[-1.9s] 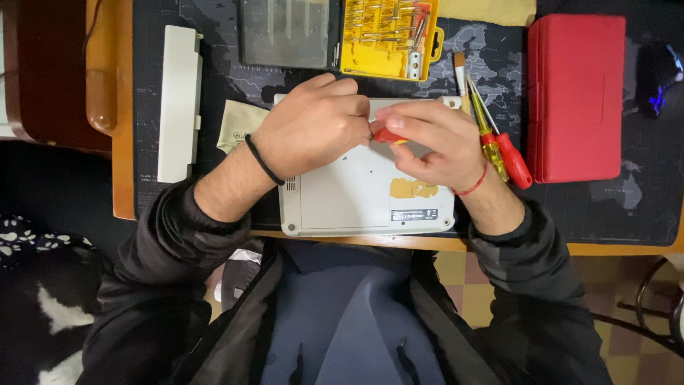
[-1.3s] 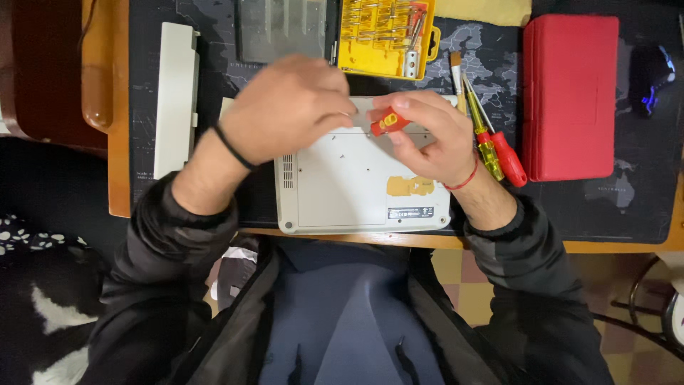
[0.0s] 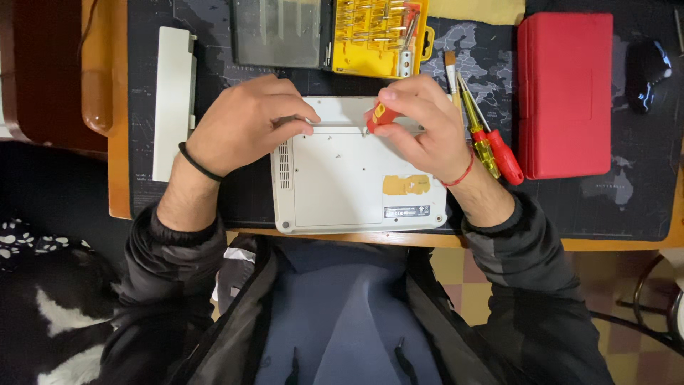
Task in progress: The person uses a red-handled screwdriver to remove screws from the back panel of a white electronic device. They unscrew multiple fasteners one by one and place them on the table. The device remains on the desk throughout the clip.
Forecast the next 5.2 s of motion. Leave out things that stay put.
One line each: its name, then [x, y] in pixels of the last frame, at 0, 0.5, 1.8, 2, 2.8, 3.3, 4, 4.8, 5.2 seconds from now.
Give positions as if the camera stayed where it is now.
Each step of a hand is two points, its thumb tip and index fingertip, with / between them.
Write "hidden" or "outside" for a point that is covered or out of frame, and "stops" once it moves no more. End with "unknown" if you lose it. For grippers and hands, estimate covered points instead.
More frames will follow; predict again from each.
red and yellow screwdriver: [381, 114] [382, 116] [378, 116] [373, 116] [378, 123] [375, 118] [375, 120] [371, 126] [373, 126]
right hand: [377, 125]/[382, 95] [376, 126]/[380, 94] [383, 126]/[384, 96] [385, 122]/[380, 101] [370, 138]/[379, 109] [382, 126]/[379, 101] [376, 125]/[375, 110] [389, 125]/[363, 116] [382, 138]/[366, 110]

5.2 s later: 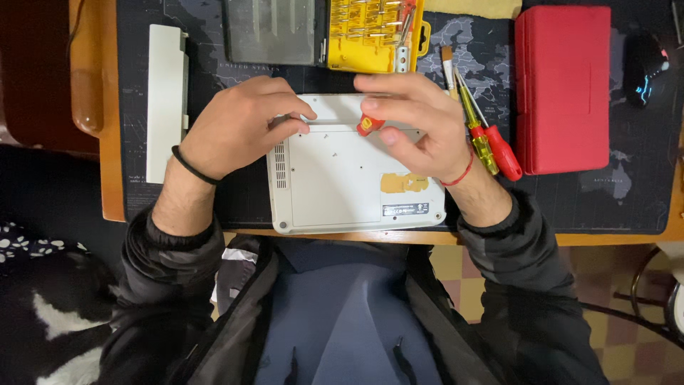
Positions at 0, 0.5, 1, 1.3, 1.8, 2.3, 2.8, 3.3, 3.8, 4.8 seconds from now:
right hand: [380, 136]/[362, 107] [390, 118]/[370, 109] [369, 128]/[374, 109] [385, 118]/[376, 106] [366, 133]/[373, 112] [371, 147]/[379, 109] [384, 132]/[373, 118] [377, 123]/[369, 109] [370, 133]/[368, 122] [390, 129]/[374, 117]

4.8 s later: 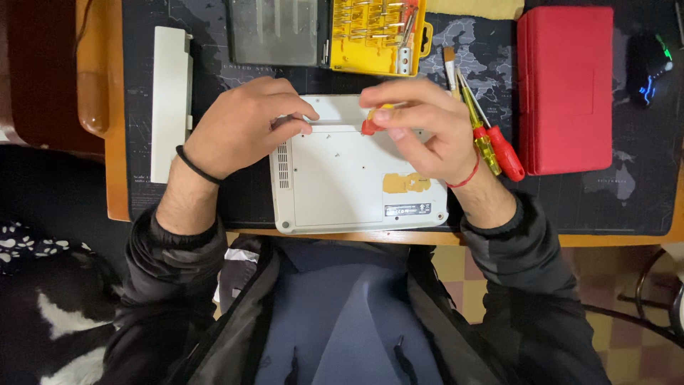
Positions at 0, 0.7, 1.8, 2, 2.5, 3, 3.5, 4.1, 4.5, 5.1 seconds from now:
red and yellow screwdriver: [373, 122] [380, 121] [378, 118] [377, 117] [374, 124] [379, 117] [398, 103] [385, 110] stops
left hand: [309, 125]/[312, 121] [309, 121]/[314, 117] [310, 122]/[313, 118] [311, 123]/[312, 119] [311, 122]/[312, 119] [311, 120]/[312, 118] [311, 124]/[316, 123] [324, 127]/[321, 135] [298, 124]/[298, 129] [301, 123]/[298, 136]
right hand: [393, 128]/[377, 117] [376, 134]/[385, 112] [374, 129]/[379, 112] [372, 132]/[374, 109] [377, 125]/[370, 111] [372, 127]/[374, 105] [398, 108]/[419, 67] [385, 119]/[396, 89] [384, 117]/[393, 91] [388, 120]/[398, 93]

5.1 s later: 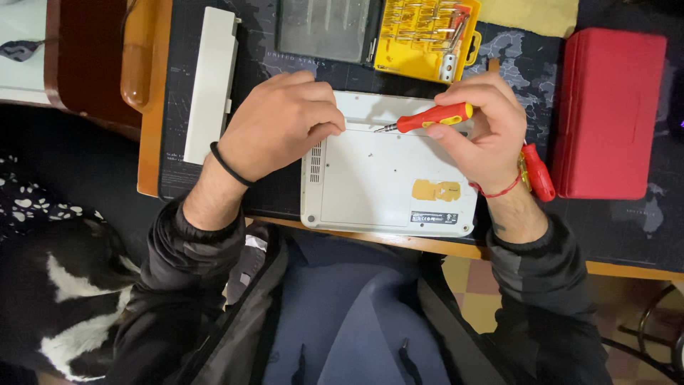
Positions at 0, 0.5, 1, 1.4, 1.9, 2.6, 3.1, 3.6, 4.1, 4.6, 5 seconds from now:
red and yellow screwdriver: [426, 119] [429, 120] [427, 122] [427, 120] [393, 125] [380, 128] [363, 131] [367, 123] [361, 111] stops
left hand: [338, 119]/[333, 131] [337, 127]/[331, 138] [321, 128]/[328, 140] [333, 137]/[331, 138] [331, 133]/[337, 128] [333, 137]/[337, 129] [332, 137]/[338, 129] [332, 136]/[339, 130] [334, 142]/[338, 129] [333, 135]/[336, 131] [332, 135]/[335, 132]
right hand: [428, 126]/[442, 99] [429, 128]/[443, 102] [428, 131]/[443, 103] [428, 129]/[442, 101] [396, 132]/[408, 102] [381, 139]/[391, 114] [360, 139]/[360, 110] [366, 130]/[367, 90] [354, 126]/[359, 76] [355, 123]/[356, 85] [357, 125]/[360, 90]

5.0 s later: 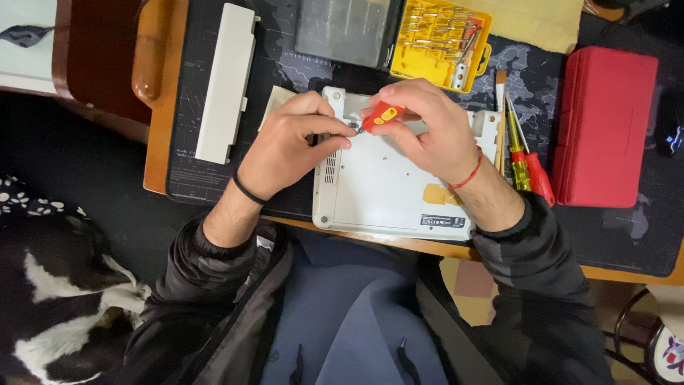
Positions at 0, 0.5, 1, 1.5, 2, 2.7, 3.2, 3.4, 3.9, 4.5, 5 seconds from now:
red and yellow screwdriver: [379, 117] [379, 119] [380, 117] [377, 118] [378, 121] [382, 113] [391, 108] [394, 106] [411, 110] [408, 118] [405, 119]
left hand: [348, 137]/[353, 134] [349, 135]/[353, 132] [345, 130]/[351, 128] [344, 126]/[349, 118] [340, 121]/[349, 118] [346, 129]/[350, 128] [349, 131]/[355, 132] [353, 135]/[354, 130] [355, 129]/[357, 125] [358, 131]/[359, 126] [360, 133]/[358, 127]
right hand: [374, 128]/[382, 94] [373, 127]/[379, 98] [373, 125]/[382, 92] [375, 129]/[379, 90] [375, 127]/[376, 97] [378, 124]/[385, 80] [389, 117]/[398, 79] [392, 116]/[406, 79] [409, 121]/[439, 86] [390, 137]/[426, 95] [387, 139]/[425, 97]

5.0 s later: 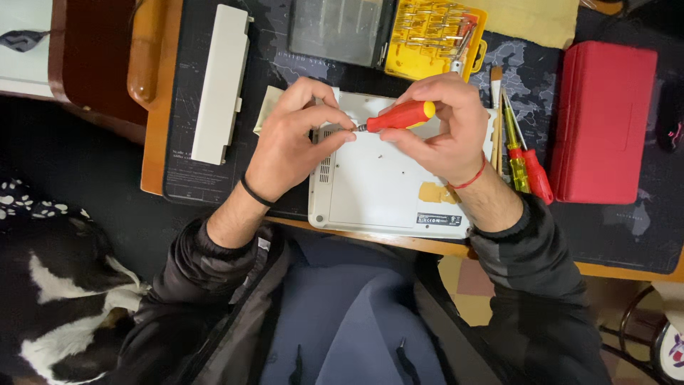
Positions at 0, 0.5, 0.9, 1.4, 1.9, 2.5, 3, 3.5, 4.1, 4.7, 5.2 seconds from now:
red and yellow screwdriver: [398, 118] [392, 114] [387, 116] [385, 118] [382, 120] [369, 118] [367, 125] [364, 126] [366, 124] [367, 127] [363, 130]
left hand: [354, 132]/[352, 126] [341, 122]/[341, 112] [338, 125]/[341, 119] [342, 130]/[349, 126] [342, 131]/[348, 128] [345, 133]/[347, 132] [342, 134]/[347, 133] [341, 136]/[349, 133] [342, 138]/[349, 133] [343, 138]/[351, 133] [344, 139]/[344, 138]
right hand: [380, 138]/[417, 95] [378, 132]/[410, 90] [373, 134]/[402, 93] [368, 133]/[391, 94] [365, 134]/[384, 99] [381, 115]/[364, 95] [364, 127]/[365, 108] [368, 128]/[364, 112] [375, 127]/[373, 108] [364, 134]/[370, 114] [362, 148]/[368, 122]

